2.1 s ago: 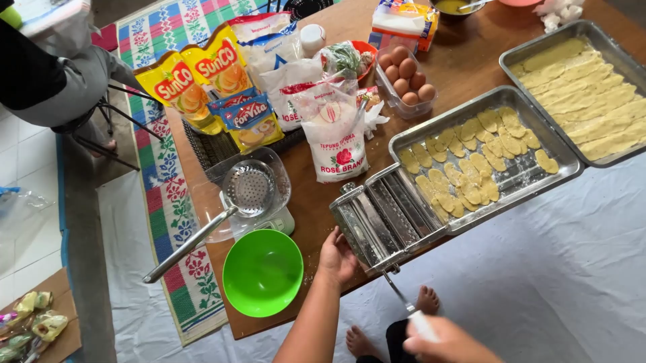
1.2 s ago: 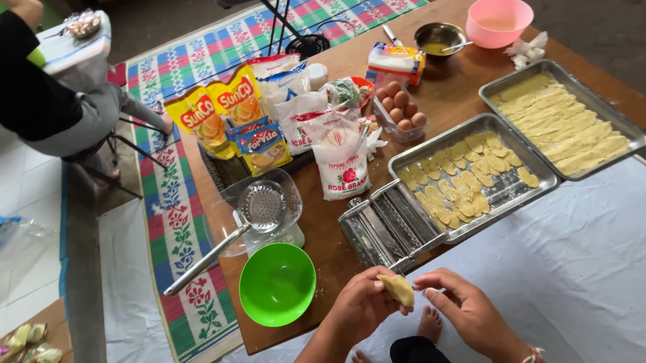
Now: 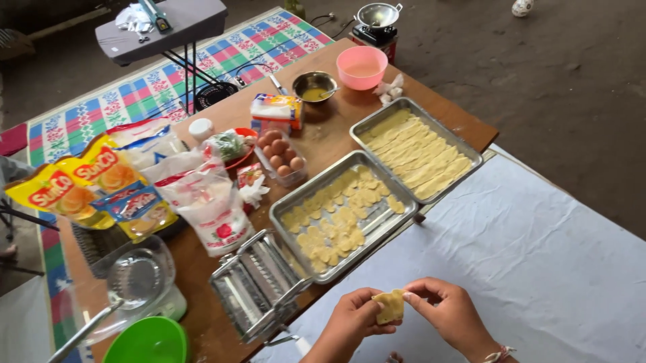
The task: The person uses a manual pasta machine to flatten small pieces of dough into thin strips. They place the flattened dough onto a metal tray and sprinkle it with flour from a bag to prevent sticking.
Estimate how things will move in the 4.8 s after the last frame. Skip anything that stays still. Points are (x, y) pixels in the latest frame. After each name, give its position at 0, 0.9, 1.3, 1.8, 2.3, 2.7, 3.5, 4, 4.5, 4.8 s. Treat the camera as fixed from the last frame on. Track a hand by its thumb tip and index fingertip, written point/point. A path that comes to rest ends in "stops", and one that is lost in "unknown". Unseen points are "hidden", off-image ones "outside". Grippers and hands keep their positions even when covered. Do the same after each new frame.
flattened dough strip: (389, 306) (411, 215) (417, 172) (429, 154) (425, 153) stops
left hand: (379, 306)/(390, 305) (384, 216)/(393, 226) (377, 179)/(408, 186) (414, 172)/(414, 168) (405, 168)/(403, 170) (402, 171)/(407, 177) (400, 175)/(400, 178) stops
right hand: (406, 294)/(402, 296) (415, 202)/(418, 207) (430, 165)/(429, 170) (442, 155)/(441, 159) (433, 150)/(428, 146) (431, 158)/(424, 156) stops

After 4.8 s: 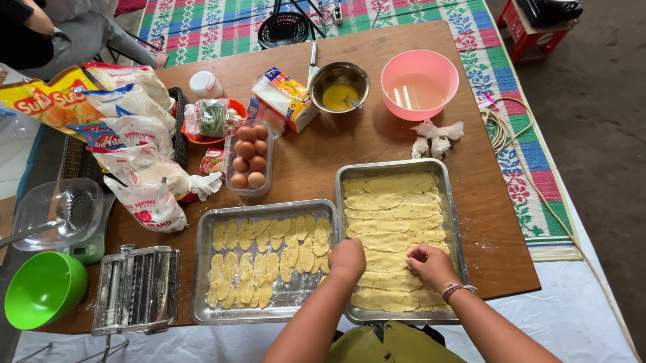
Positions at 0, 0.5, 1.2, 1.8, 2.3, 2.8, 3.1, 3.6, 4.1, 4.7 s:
small dough piece: hidden hidden hidden hidden (304, 241) (198, 284) (81, 357) outside (94, 300) (101, 291)
right hand: (409, 264)/(407, 259) (405, 264)/(406, 263) (311, 257)/(309, 249) (305, 251)/(292, 244) (304, 247)/(300, 244) (196, 284)/(200, 279) outside/(83, 353) outside (84, 351)/(90, 344) outside

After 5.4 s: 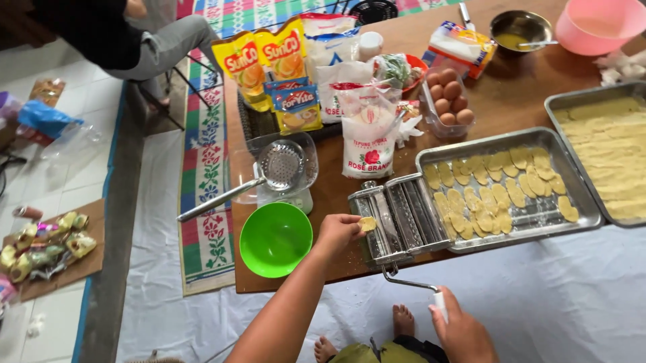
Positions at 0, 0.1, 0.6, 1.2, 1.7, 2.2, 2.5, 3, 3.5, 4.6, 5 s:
small dough piece: (367, 224) (367, 224) (367, 222) (367, 221) (371, 221) (369, 221) (372, 222) (372, 222) (372, 222) (372, 222) (354, 233)
pasta machine crank with white handle: (435, 289) (440, 287) (390, 291) (350, 307) (440, 289) (376, 298) (345, 313) (427, 299) (420, 292) (402, 308) (442, 292)
left hand: (360, 229)/(364, 220) (360, 228)/(366, 220) (360, 223)/(361, 216) (361, 215)/(365, 217) (365, 219)/(368, 216) (364, 223)/(363, 217) (353, 214)/(355, 219) (354, 221)/(368, 224) (361, 225)/(371, 228) (359, 231)/(354, 226) (359, 238)/(349, 233)
right hand: (432, 309)/(441, 289) (437, 306)/(445, 287) (385, 311)/(390, 291) (347, 322)/(337, 314) (435, 302)/(433, 304) (371, 313)/(375, 305) (350, 330)/(356, 315) (421, 324)/(425, 324) (414, 307)/(417, 310) (389, 342)/(404, 342) (435, 311)/(442, 313)

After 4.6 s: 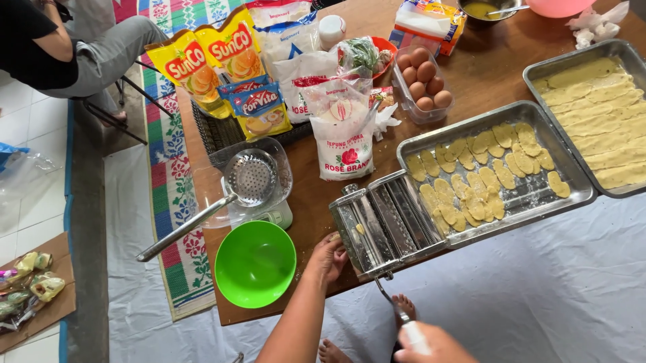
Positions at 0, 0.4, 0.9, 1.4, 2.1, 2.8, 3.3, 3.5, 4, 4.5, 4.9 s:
small dough piece: (359, 229) (341, 243) (341, 244) (334, 254) (370, 286) (351, 269) (343, 250) (352, 245) (354, 238) (363, 234) (363, 235)
pasta machine crank with white handle: (403, 316) (443, 290) (358, 319) (416, 315) (417, 324) (417, 324) (417, 324) (417, 324) (417, 324) (413, 323) (414, 318)
left hand: (347, 237)/(340, 232) (348, 244)/(336, 241) (346, 242)/(340, 241) (337, 251)/(335, 249) (376, 283)/(368, 270) (342, 267)/(337, 263) (332, 244)/(328, 243) (341, 236)/(340, 232) (354, 226)/(354, 221) (359, 218)/(358, 217) (360, 219)/(358, 217)
right hand: (394, 354)/(410, 351) (437, 311)/(444, 312) (348, 341)/(350, 329) (406, 349)/(416, 343) (399, 258)/(372, 250) (373, 250)/(366, 238) (372, 233)/(368, 225) (371, 233)/(367, 225) (385, 236)/(382, 229) (423, 326)/(418, 343) (417, 357)/(411, 334)

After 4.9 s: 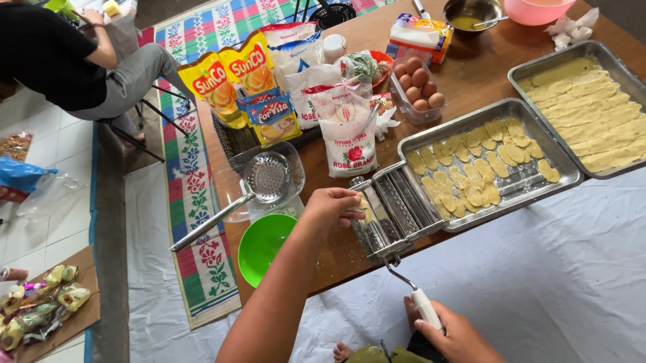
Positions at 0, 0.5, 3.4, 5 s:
pasta machine crank with white handle: (415, 288) (433, 275) (423, 283) (422, 301)
left hand: (361, 199)/(360, 199) (365, 198)/(363, 197) (379, 181)/(379, 188) (335, 196)/(361, 200)
right hand: (418, 322)/(413, 305) (436, 298)/(442, 286) (419, 310)/(425, 314) (418, 321)/(425, 321)

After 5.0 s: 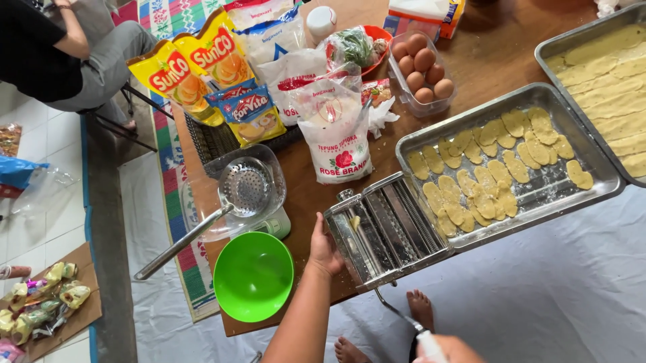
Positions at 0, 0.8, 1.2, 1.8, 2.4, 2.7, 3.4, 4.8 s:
small dough piece: (355, 223) hidden hidden hidden (328, 303) (322, 339) outside outside
pasta machine crank with white handle: (419, 328) (400, 330) (388, 331) (441, 308) (441, 315) (441, 315) (441, 315) hidden
left hand: (319, 212)/(350, 215) (312, 221)/(335, 228) (333, 225)/(338, 229) (338, 237)/(336, 230) (313, 296)/(317, 291) (302, 349)/(306, 336) outside/(367, 350) outside

